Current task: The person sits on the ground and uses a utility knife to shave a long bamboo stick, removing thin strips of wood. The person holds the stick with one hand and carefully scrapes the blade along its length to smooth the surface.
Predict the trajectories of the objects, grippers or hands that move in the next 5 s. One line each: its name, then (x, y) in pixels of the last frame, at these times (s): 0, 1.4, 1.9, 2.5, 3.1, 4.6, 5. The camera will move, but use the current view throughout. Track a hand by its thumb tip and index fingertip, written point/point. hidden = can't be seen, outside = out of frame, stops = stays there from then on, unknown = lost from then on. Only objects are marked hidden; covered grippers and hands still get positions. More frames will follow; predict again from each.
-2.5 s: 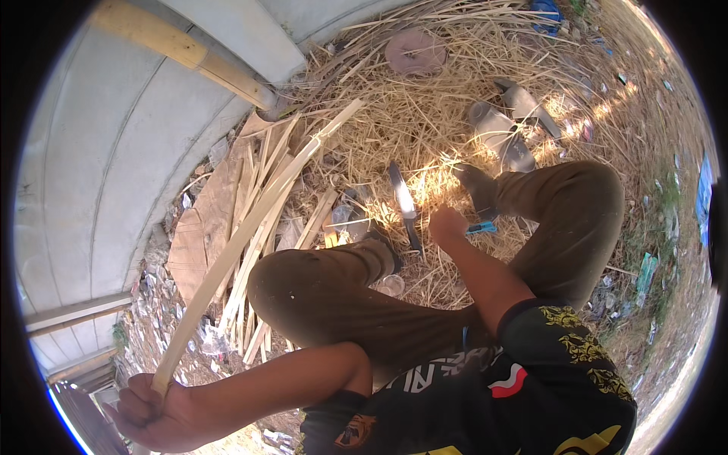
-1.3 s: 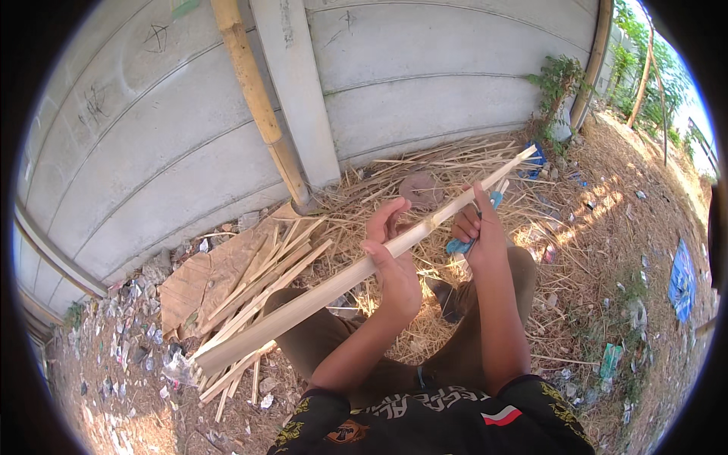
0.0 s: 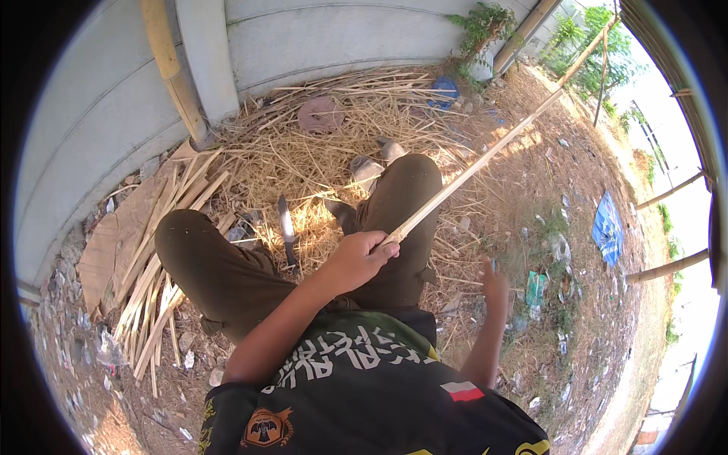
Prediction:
long bamboo stick: (483, 159) (451, 187) (429, 207) (398, 236) (361, 264) (350, 278) (354, 279)
blue utility knife: (496, 268) (401, 242) (402, 241) (405, 242) (425, 233) (419, 243) (421, 248)
left hand: (397, 248)/(393, 255) (377, 255)/(363, 260) (349, 279)/(334, 283) (304, 313)/(287, 320) (232, 365)/(218, 370) (197, 386)/(191, 386) (202, 379)/(194, 385)
right hand: (485, 257)/(485, 280) (399, 249)/(415, 259) (397, 247)/(413, 260) (399, 249)/(412, 261) (424, 238)/(425, 254) (413, 247)/(421, 265) (414, 254)/(428, 268)

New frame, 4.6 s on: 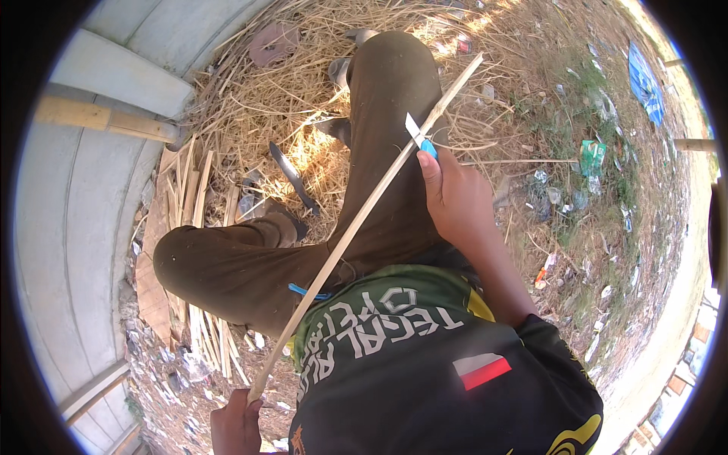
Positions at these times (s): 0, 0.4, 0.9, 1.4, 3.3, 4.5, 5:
long bamboo stick: (364, 213) (368, 213) (369, 236) (367, 212) (364, 215) (366, 223) (362, 211)
blue utility knife: (427, 148) (431, 155) (429, 163) (427, 171) (472, 165) (447, 141) (444, 141)
left hand: (248, 399)/(246, 397) (249, 391)/(247, 397) (245, 421)/(248, 420) (235, 387)/(235, 390) (234, 392)/(239, 397) (229, 404)/(236, 396) (239, 387)/(239, 386)
right hand: (419, 158)/(440, 175) (422, 168)/(450, 178) (491, 140)/(468, 166) (421, 181)/(444, 188) (481, 145)/(450, 187) (452, 145)/(449, 161) (457, 137)/(447, 164)

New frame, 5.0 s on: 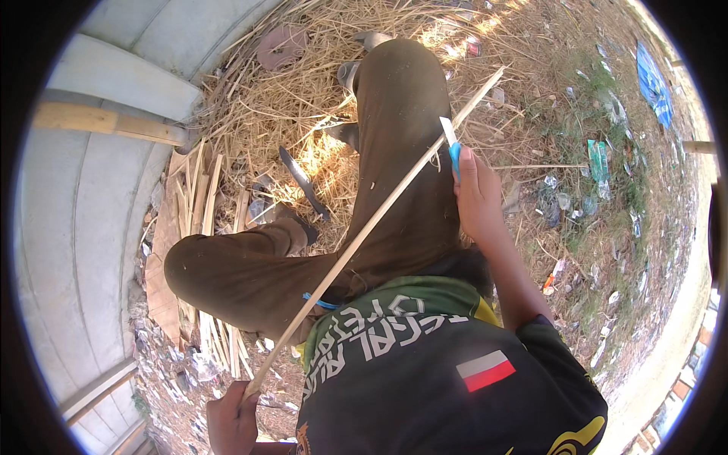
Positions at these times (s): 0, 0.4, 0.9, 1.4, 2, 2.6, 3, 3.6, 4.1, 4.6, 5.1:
long bamboo stick: (373, 221) (377, 220) (367, 217) (368, 227) (372, 226) (380, 213) (382, 212) (377, 224) (368, 239) stops
blue utility knife: (455, 154) (461, 142) (455, 157) (456, 138) (453, 136) (416, 184) (415, 185) (389, 232) (394, 224) (415, 194) (428, 179)
left hand: (250, 392)/(250, 390) (262, 390)/(259, 396) (268, 368)/(263, 373) (279, 367)/(274, 371) (303, 341)/(298, 340) (341, 283)/(333, 285) (347, 277)/(335, 286) (350, 274)/(337, 287) (351, 276)/(339, 287) (350, 281)/(339, 291) (341, 289)/(321, 292)
right hand: (468, 150)/(458, 176) (468, 144)/(463, 160) (464, 153)/(451, 176) (460, 137)/(456, 155) (463, 131)/(460, 145) (424, 178)/(441, 198) (421, 184)/(442, 199) (396, 219)/(422, 231) (400, 216)/(427, 230) (416, 197)/(441, 214) (433, 180)/(448, 187)

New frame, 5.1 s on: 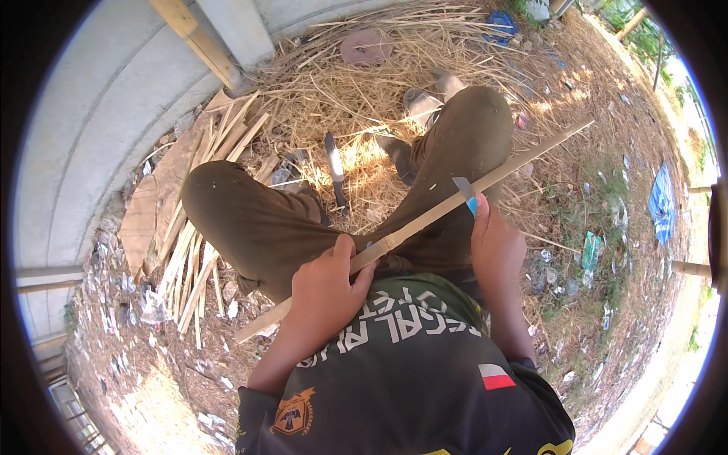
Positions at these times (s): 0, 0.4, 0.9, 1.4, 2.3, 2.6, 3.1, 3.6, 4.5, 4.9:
long bamboo stick: (412, 227) (419, 224) (420, 225) (425, 223) (428, 219) (426, 221) (426, 221) (433, 214) (439, 208) (439, 208)
blue utility knife: (472, 202) (503, 179) (485, 191) (472, 208) (474, 210) (477, 208) (493, 197) (432, 249) (440, 237) (441, 235)
left hand: (371, 264)/(349, 261) (353, 280)/(326, 293) (362, 274)/(338, 300) (361, 275)/(334, 302) (361, 274)/(334, 302) (360, 276)/(333, 303) (360, 275)/(332, 303) (374, 265)/(346, 291) stops
right hand: (478, 203)/(482, 216) (508, 178)/(507, 196) (485, 194)/(494, 215) (474, 208)/(479, 230) (474, 211)/(484, 233) (479, 209)/(486, 230) (483, 205)/(494, 223) (428, 259)/(449, 260) (436, 247)/(459, 254) (437, 245)/(460, 250)

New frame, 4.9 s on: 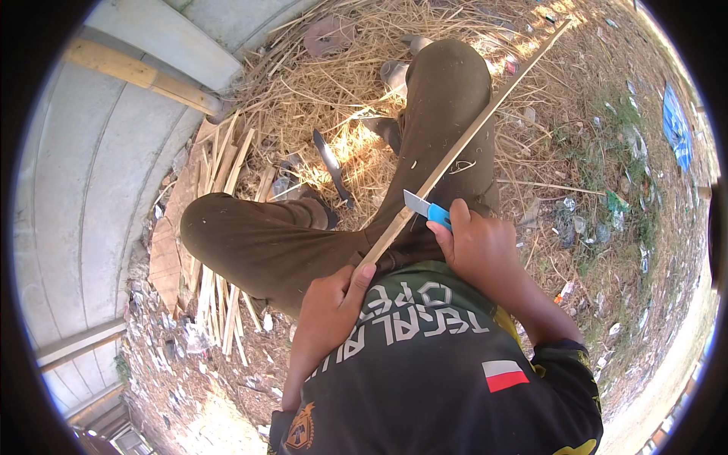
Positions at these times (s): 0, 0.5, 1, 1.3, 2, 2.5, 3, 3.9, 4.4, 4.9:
long bamboo stick: (428, 185) (432, 183) (432, 176) (433, 177) (433, 171) (438, 173) (436, 177) (437, 175) (438, 176) (433, 170)
blue utility knife: (437, 214) (441, 209) (469, 176) (470, 175) (500, 129) (537, 88) (539, 86) (542, 84) (522, 109) (531, 81)
left hand: (369, 264)/(357, 293) (367, 266)/(353, 295) (364, 265)/(353, 293) (364, 267)/(353, 297) (360, 271)/(342, 303) (333, 309)/(325, 331) (335, 304)/(331, 327) (339, 304)/(342, 325) (335, 308)/(335, 328) (332, 299)/(341, 324)
right hand: (434, 226)/(462, 225) (439, 217)/(468, 225) (460, 186)/(491, 193) (460, 185)/(491, 189) (496, 136)/(515, 146) (536, 93)/(547, 110) (537, 96)/(536, 119) (540, 89)/(548, 108) (520, 115)/(531, 129) (522, 87)/(536, 103)

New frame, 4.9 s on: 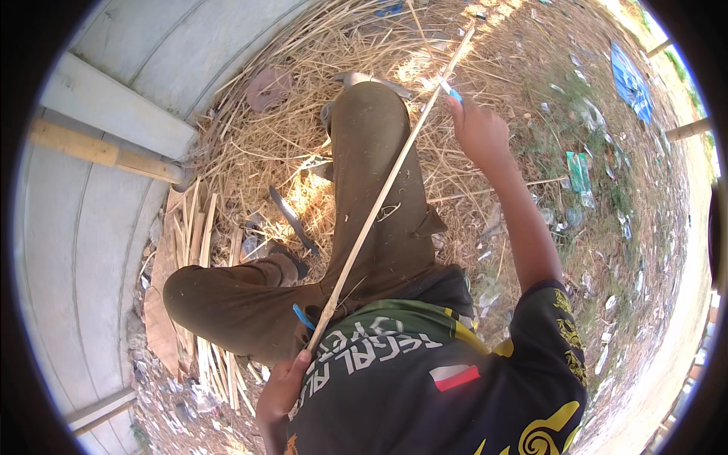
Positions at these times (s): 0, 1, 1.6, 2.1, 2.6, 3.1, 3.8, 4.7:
long bamboo stick: (374, 212) (377, 213) (380, 214) (377, 218) (369, 215) (363, 221) (360, 222) (355, 228)
blue utility knife: (455, 96) (372, 252) (384, 248) (378, 267) (384, 261) (376, 258) (370, 262) (371, 255)
left hand: (303, 349)/(319, 368) (321, 314)/(322, 338) (329, 309)/(332, 332) (328, 311)/(333, 330) (325, 312)/(331, 333) (327, 315)/(329, 329) (322, 323)/(317, 343) (319, 320)/(326, 344)
right hand: (446, 105)/(465, 116) (371, 266)/(401, 264) (380, 261)/(414, 260) (377, 275)/(409, 274) (381, 275)/(409, 270) (370, 273)/(399, 268) (361, 273)/(393, 269) (362, 264)/(395, 253)

